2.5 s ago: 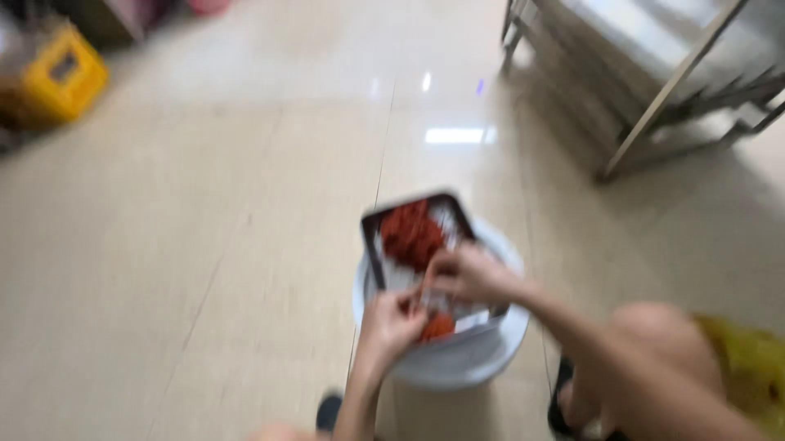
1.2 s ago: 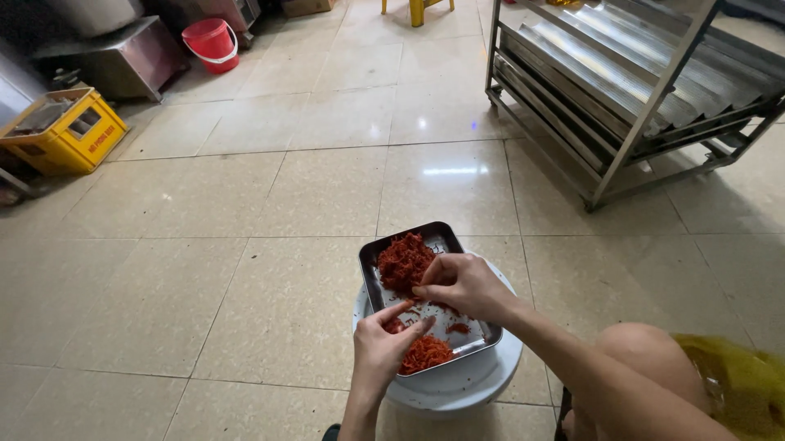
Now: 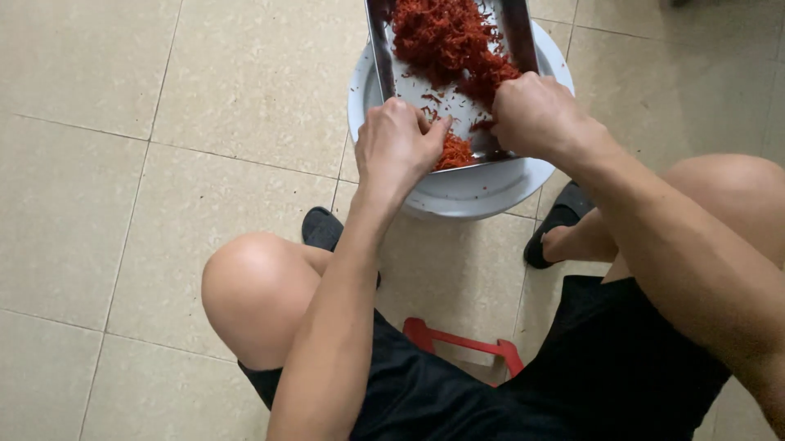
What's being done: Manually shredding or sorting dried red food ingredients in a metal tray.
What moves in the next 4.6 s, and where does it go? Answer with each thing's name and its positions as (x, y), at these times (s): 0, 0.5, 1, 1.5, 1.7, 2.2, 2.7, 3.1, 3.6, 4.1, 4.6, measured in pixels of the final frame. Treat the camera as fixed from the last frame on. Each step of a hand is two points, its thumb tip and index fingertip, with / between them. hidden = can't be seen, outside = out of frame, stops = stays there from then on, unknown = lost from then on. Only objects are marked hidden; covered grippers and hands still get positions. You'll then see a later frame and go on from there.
small clump of dried red shreds: (493, 88) (451, 85) (451, 74) (449, 81) (445, 77) (452, 80) (449, 80) (449, 75) (455, 70) (455, 69) (462, 72)
left hand: (443, 123)/(427, 145) (447, 93)/(451, 89) (432, 90)/(430, 80) (442, 89)/(440, 79) (436, 90)/(436, 78) (446, 98)/(443, 86) (445, 95)/(441, 83) (417, 84)/(424, 79) (421, 83)/(436, 78) (440, 87)/(446, 80) (437, 90)/(441, 79)
right hand: (507, 130)/(509, 130) (471, 102)/(470, 86) (476, 84)/(469, 76) (470, 101)/(469, 89) (464, 94)/(465, 79) (465, 82)/(458, 73) (461, 88)/(459, 75) (471, 77)/(462, 71) (471, 78)/(461, 72) (470, 76)/(468, 66) (480, 69)/(474, 59)

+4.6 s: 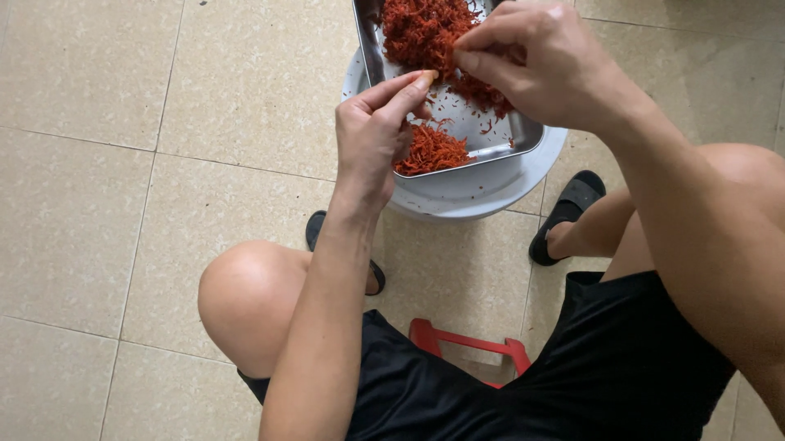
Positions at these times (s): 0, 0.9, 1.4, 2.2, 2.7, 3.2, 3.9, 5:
small clump of dried red shreds: (446, 66) (433, 72) (429, 80) (431, 78) (444, 68) (433, 76) (431, 82) (429, 87)
left hand: (421, 87)/(427, 75) (427, 93)/(428, 81) (428, 94)/(427, 84) (429, 94)/(430, 83) (404, 100)/(407, 91) (424, 93)/(425, 79) (420, 100)/(421, 85) (419, 104)/(425, 97)
right hand: (465, 62)/(459, 53) (458, 74)/(450, 63) (449, 79)/(450, 75) (451, 86)/(443, 77) (469, 67)/(460, 53) (453, 85)/(449, 71) (459, 72)/(454, 67) (445, 95)/(442, 64)

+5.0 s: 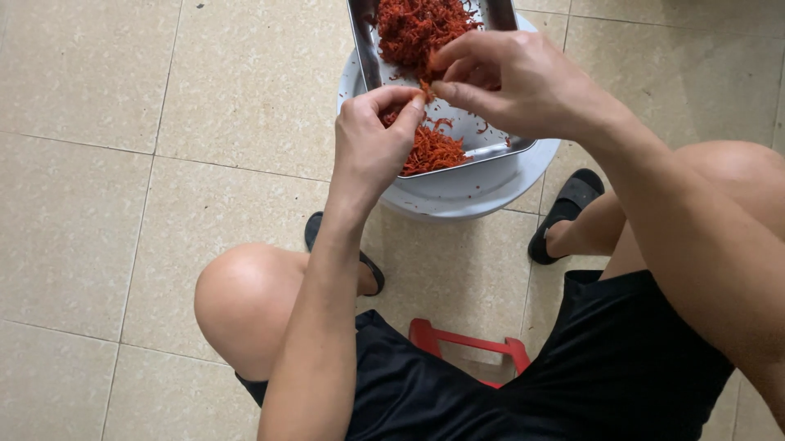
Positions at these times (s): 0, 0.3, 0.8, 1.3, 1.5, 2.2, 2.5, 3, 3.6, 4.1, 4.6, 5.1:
small clump of dried red shreds: (427, 87) (435, 76) (426, 88) (433, 76) (444, 60) (420, 79) (446, 72) (422, 88) (439, 83) (423, 83) (442, 72) (451, 77)
left hand: (417, 105)/(423, 97) (394, 87)/(426, 87) (413, 101)/(418, 50) (396, 88)/(414, 50) (400, 92)/(409, 56) (384, 76)/(398, 47) (357, 67)/(368, 41) (398, 73)/(406, 42) (400, 60)/(415, 83) (402, 60)/(413, 74) (389, 65)/(413, 59) (444, 95)/(447, 85)
right hand: (443, 95)/(440, 65) (449, 96)/(449, 68) (438, 94)/(436, 84) (442, 81)/(443, 77) (448, 64)/(451, 68) (431, 78)/(424, 98) (451, 77)/(454, 101) (435, 93)/(442, 94) (448, 97)/(450, 78) (434, 87)/(442, 91) (451, 76)/(457, 78) (454, 62)/(466, 62)

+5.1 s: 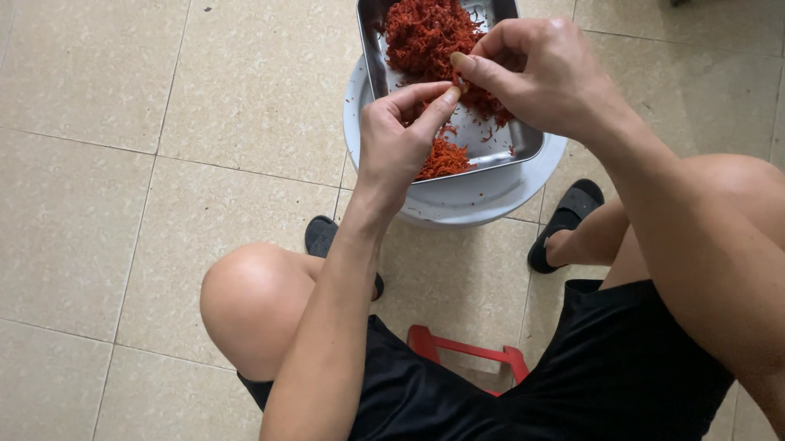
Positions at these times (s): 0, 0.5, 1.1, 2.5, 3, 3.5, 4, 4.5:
left hand: (452, 98)/(455, 88) (436, 93)/(440, 80) (444, 100)/(446, 82) (438, 99)/(442, 88) (439, 93)/(443, 82) (440, 92)/(442, 73) (440, 96)/(438, 79) (438, 94)/(438, 81)
right hand: (462, 66)/(474, 66) (463, 86)/(461, 75) (460, 81)/(459, 73) (460, 92)/(449, 82) (464, 87)/(454, 80) (465, 78)/(466, 83) (459, 87)/(451, 80) (456, 94)/(454, 88)

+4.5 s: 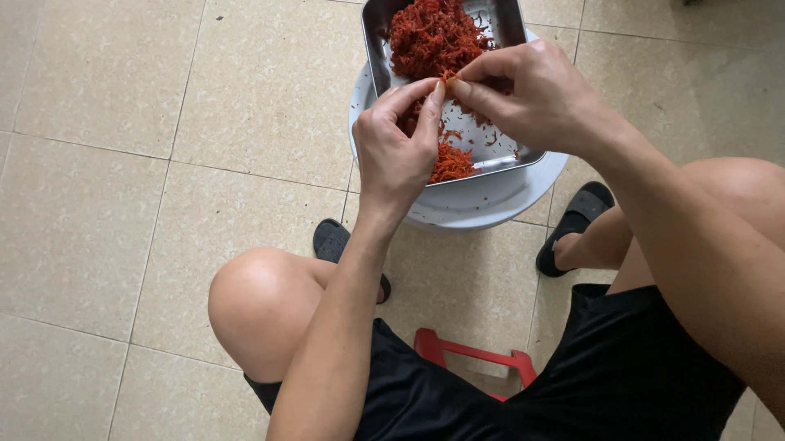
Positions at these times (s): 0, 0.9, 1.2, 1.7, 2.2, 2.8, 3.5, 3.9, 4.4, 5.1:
small clump of dried red shreds: (446, 81) (440, 79) (442, 69) (439, 128) (436, 122) (424, 100) (440, 54) (441, 72) (438, 84) (447, 87)
left hand: (440, 96)/(440, 83) (432, 95)/(435, 83) (411, 92)/(408, 79) (429, 129)/(423, 135) (417, 122)/(419, 133) (401, 84)/(407, 100) (400, 69)/(415, 67) (442, 88)/(442, 73) (433, 98)/(434, 89) (436, 102)/(441, 96)
right hand: (459, 95)/(457, 89) (461, 86)/(452, 79) (476, 67)/(470, 55) (455, 129)/(466, 113) (459, 121)/(450, 116) (455, 117)/(444, 113) (452, 52)/(456, 53) (441, 64)/(457, 79) (446, 85)/(451, 81) (457, 67)/(471, 79)

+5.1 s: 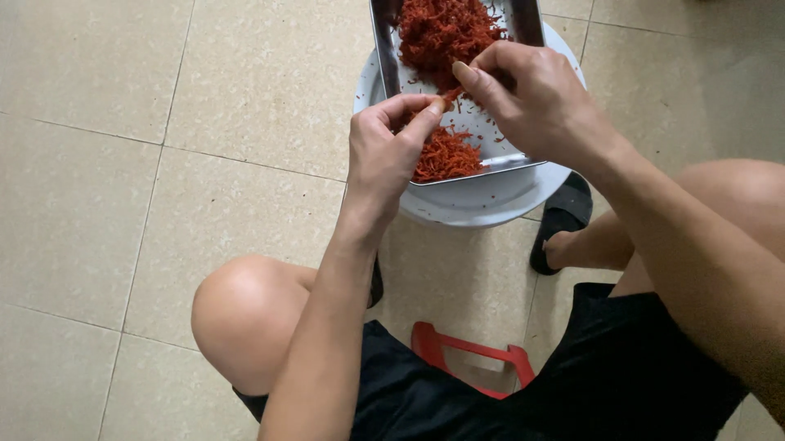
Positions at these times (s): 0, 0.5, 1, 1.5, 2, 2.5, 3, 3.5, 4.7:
small clump of dried red shreds: (450, 96) (431, 104) (440, 114) (442, 99) (448, 89) (457, 80) (454, 84) (452, 81) (446, 96)
left hand: (438, 111)/(443, 104) (420, 111)/(430, 107) (428, 115)/(433, 150) (435, 103)/(432, 65) (440, 101)/(447, 68) (453, 102)/(450, 88) (444, 104)/(443, 92) (441, 104)/(441, 90) (438, 107)/(442, 97)
right hand: (461, 75)/(475, 88) (485, 53)/(502, 63) (471, 118)/(460, 110) (453, 110)/(453, 101) (456, 96)/(458, 88) (468, 84)/(462, 78) (474, 76)/(467, 76) (478, 74)/(472, 69) (458, 95)/(450, 86)

